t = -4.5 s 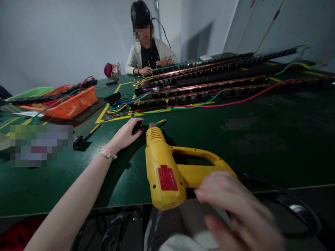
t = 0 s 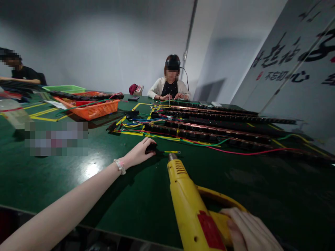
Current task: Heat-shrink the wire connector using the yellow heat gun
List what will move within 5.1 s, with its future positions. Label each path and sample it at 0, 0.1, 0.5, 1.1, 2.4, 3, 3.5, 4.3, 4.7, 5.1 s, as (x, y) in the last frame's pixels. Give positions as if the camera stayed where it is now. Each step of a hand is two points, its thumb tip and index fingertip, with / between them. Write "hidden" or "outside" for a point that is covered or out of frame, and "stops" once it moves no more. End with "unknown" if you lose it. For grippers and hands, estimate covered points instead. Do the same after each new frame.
yellow heat gun: hidden hidden (170, 207) (196, 204) (183, 199) (172, 204) (179, 202) (204, 198) (186, 207) (169, 211)
left hand: (156, 153)/(157, 145) (154, 153)/(155, 145) (149, 153)/(154, 145) (153, 153)/(155, 145) (154, 153)/(157, 144) (149, 157)/(151, 147) stops

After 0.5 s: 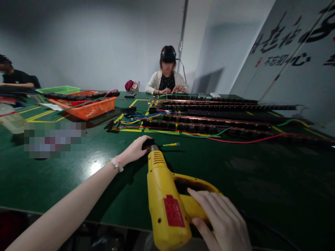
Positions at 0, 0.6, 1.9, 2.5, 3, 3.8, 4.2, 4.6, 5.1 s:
yellow heat gun: (171, 198) (197, 193) (183, 189) (173, 195) (180, 193) (204, 187) (187, 197) (170, 201) (170, 203)
right hand: (192, 215)/(189, 190) (229, 200)/(218, 188) (205, 205)/(205, 208) (191, 203)/(196, 197) (200, 200)/(203, 188) (226, 194)/(233, 195) (215, 203)/(216, 210) (198, 204)/(201, 212) (200, 206)/(202, 214)

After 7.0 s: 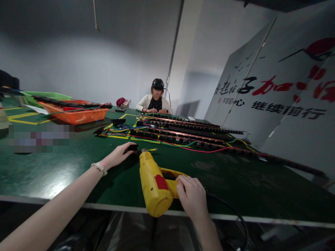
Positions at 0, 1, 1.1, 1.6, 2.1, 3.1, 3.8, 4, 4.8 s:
yellow heat gun: (158, 181) (158, 176) (152, 177) (144, 179) (166, 173) (158, 175) (139, 180) (146, 179) (162, 177)
right hand: (181, 180)/(177, 186) (170, 184)/(175, 185) (164, 187)/(169, 183) (157, 192)/(160, 178) (179, 186)/(181, 172) (170, 193)/(177, 179) (153, 194)/(158, 178) (160, 193)/(165, 177) (174, 194)/(181, 179)

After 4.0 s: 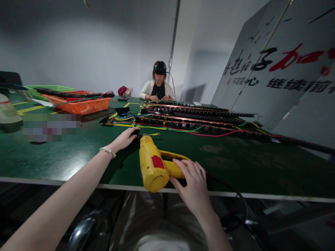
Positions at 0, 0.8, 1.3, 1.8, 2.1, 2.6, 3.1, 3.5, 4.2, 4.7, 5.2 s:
yellow heat gun: (155, 162) (172, 160) (154, 161) (150, 164) (162, 162) (171, 158) (157, 163) (148, 164) (171, 160) (166, 160) (149, 161)
right hand: (171, 175)/(174, 160) (185, 175)/(191, 162) (168, 176)/(174, 162) (166, 177)/(171, 162) (176, 175)/(181, 160) (185, 174)/(190, 160) (174, 178)/(177, 163) (164, 177)/(167, 160) (187, 173)/(191, 160) (179, 176)/(187, 164) (165, 176)/(172, 163)

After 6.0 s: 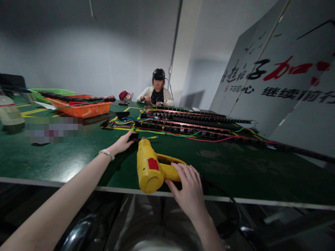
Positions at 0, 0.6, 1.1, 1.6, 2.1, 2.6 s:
yellow heat gun: (152, 165) (171, 161) (165, 160) (150, 162) (139, 167) (149, 168)
right hand: (168, 178)/(172, 164) (184, 175)/(190, 163) (176, 176)/(185, 166) (163, 178)/(172, 166) (155, 182)/(163, 168) (165, 181)/(170, 166)

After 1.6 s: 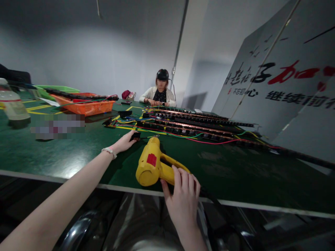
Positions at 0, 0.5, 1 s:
yellow heat gun: (152, 162) (141, 166) (150, 167)
right hand: (164, 179)/(173, 167) (156, 182)/(164, 168) (166, 181)/(172, 167)

